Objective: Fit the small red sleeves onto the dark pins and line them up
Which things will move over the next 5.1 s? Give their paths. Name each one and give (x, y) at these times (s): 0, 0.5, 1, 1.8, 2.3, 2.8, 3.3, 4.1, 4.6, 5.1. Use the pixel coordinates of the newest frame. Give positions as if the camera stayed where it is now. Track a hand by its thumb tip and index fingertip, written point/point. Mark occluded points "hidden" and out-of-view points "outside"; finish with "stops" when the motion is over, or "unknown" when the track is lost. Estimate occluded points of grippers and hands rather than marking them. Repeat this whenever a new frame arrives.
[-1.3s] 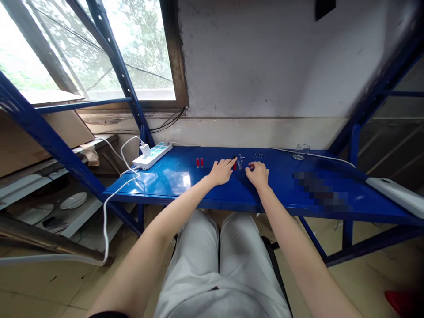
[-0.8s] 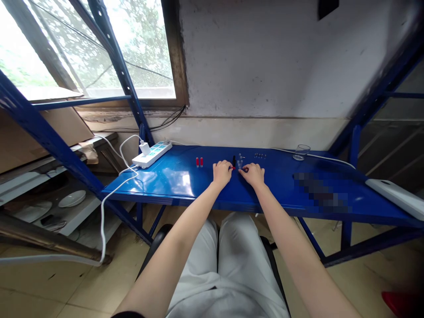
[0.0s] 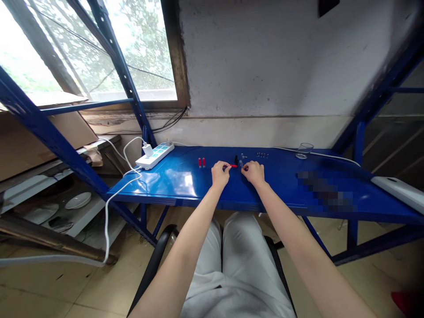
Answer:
small red sleeve: (233, 166) (233, 165) (235, 163) (237, 164) (238, 169) (220, 157) (211, 161) stops
small metal pin: (241, 168) (239, 166) (239, 167) (240, 168) (230, 164) (220, 160) (211, 166) stops
left hand: (229, 166)/(230, 168) (228, 166)/(229, 167) (231, 166)/(234, 161) (231, 166)/(233, 160) (236, 168)/(237, 167) (219, 154)/(220, 154) (209, 159)/(211, 160) (207, 159)/(208, 159) (215, 153)/(216, 151) (234, 167)/(239, 156)

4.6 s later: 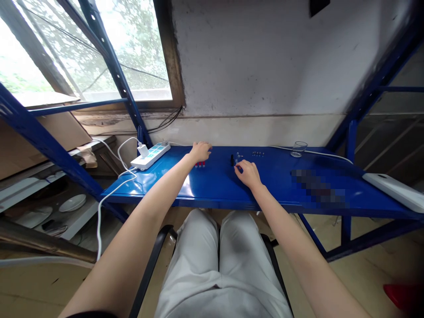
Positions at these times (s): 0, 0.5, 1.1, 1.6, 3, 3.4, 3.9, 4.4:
small black sleeve: (233, 163) (233, 163) (229, 163) (223, 163) (225, 164) (228, 167) stops
left hand: (210, 153)/(212, 150) (229, 167)/(234, 156) (226, 164)/(228, 164) (221, 165)/(221, 164) (221, 165)/(221, 165) (228, 168)/(227, 166) stops

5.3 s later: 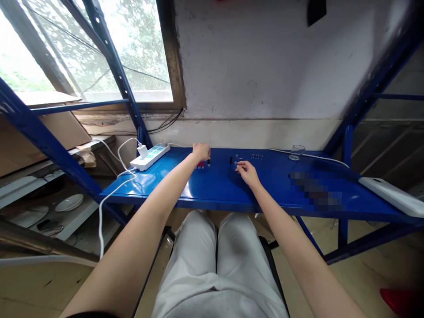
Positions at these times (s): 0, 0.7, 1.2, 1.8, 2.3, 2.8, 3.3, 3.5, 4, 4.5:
small black sleeve: (209, 162) (208, 163) (208, 164) (206, 170) stops
small black sleeve: (231, 160) (231, 160) (231, 160) (231, 160) (231, 160) (227, 162) (222, 164) stops
left hand: (209, 159)/(209, 158) (207, 161)/(208, 160) (207, 162)/(209, 160) (215, 160)/(214, 155) (229, 165)/(232, 155) (230, 161)/(233, 157) (221, 165)/(221, 162) (217, 165)/(217, 163) stops
right hand: (237, 166)/(238, 165) (238, 167)/(237, 166) (238, 167)/(237, 166) (246, 165)/(245, 166) (247, 165)/(245, 166) (243, 168)/(241, 166) (231, 170)/(232, 165) (228, 168)/(230, 165) (235, 162)/(234, 164) (234, 160)/(235, 164)

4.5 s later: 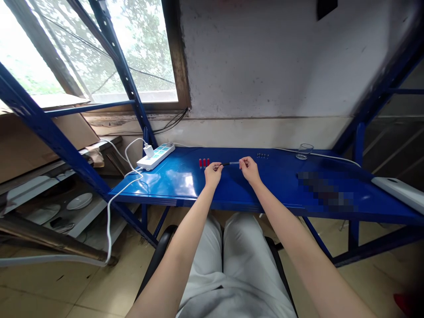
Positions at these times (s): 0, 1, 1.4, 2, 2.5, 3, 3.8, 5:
small metal pin: (234, 163) (237, 165) (221, 165) (218, 166) (218, 167) (218, 168) (218, 168) hidden
left hand: (222, 166)/(222, 164) (231, 165)/(231, 163) (218, 158)/(222, 158) (218, 161)/(219, 161) (217, 162)/(219, 161) (214, 155)/(214, 158) (206, 162)/(209, 169) (202, 162)/(206, 168)
right hand: (240, 160)/(241, 163) (238, 161)/(239, 164) (239, 162)/(240, 164) (239, 164)/(239, 164) (239, 164)/(239, 165) (239, 163)/(240, 164) (250, 162)/(249, 162) (214, 167)/(219, 167)

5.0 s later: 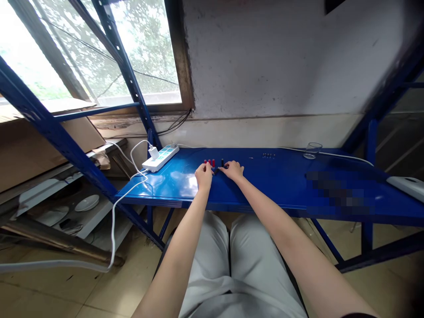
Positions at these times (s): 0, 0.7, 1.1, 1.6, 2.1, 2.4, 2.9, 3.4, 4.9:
small black sleeve: (223, 163) (232, 168) (235, 170) (236, 170) (235, 170) (234, 170) (234, 170) (234, 171) (244, 157)
small metal pin: hidden hidden (240, 170) (241, 171) (239, 169) (239, 169) (240, 169) (243, 160) hidden
left hand: (208, 163)/(212, 169) (230, 167)/(232, 167) (233, 169)/(234, 168) (234, 169)/(233, 168) (230, 166)/(231, 174) (228, 165)/(228, 177) (229, 164)/(229, 176) (235, 172)/(232, 171) (225, 168)/(227, 166)
right hand: (220, 167)/(225, 167) (236, 169)/(234, 169) (241, 163)/(242, 174) (242, 164)/(242, 173) (241, 164)/(241, 174) (240, 165)/(242, 174) (243, 163)/(247, 174) (253, 159)/(249, 167) (244, 161)/(246, 163)

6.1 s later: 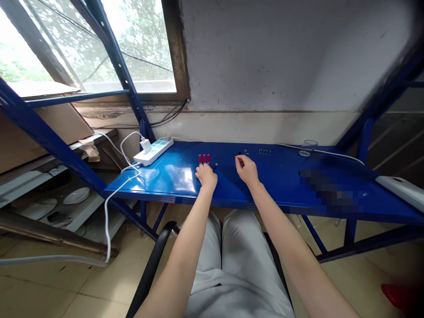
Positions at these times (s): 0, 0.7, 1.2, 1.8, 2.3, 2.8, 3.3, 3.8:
small black sleeve: (213, 168) (228, 164) (229, 164) (228, 164) stops
small metal pin: (217, 165) (232, 163) (233, 163) (232, 164) stops
left hand: (210, 171)/(210, 168) (224, 166)/(224, 163) (225, 165)/(224, 162) (223, 163)/(224, 169) (221, 161)/(223, 173) (225, 164)/(224, 163) (224, 164)/(224, 166) (221, 162)/(221, 172)
right hand: (236, 158)/(234, 159) (235, 161)/(236, 170) (235, 161)/(235, 170) (234, 161)/(234, 170) (233, 162)/(233, 171) (234, 162)/(233, 169) (235, 161)/(234, 171) (233, 162)/(233, 172)

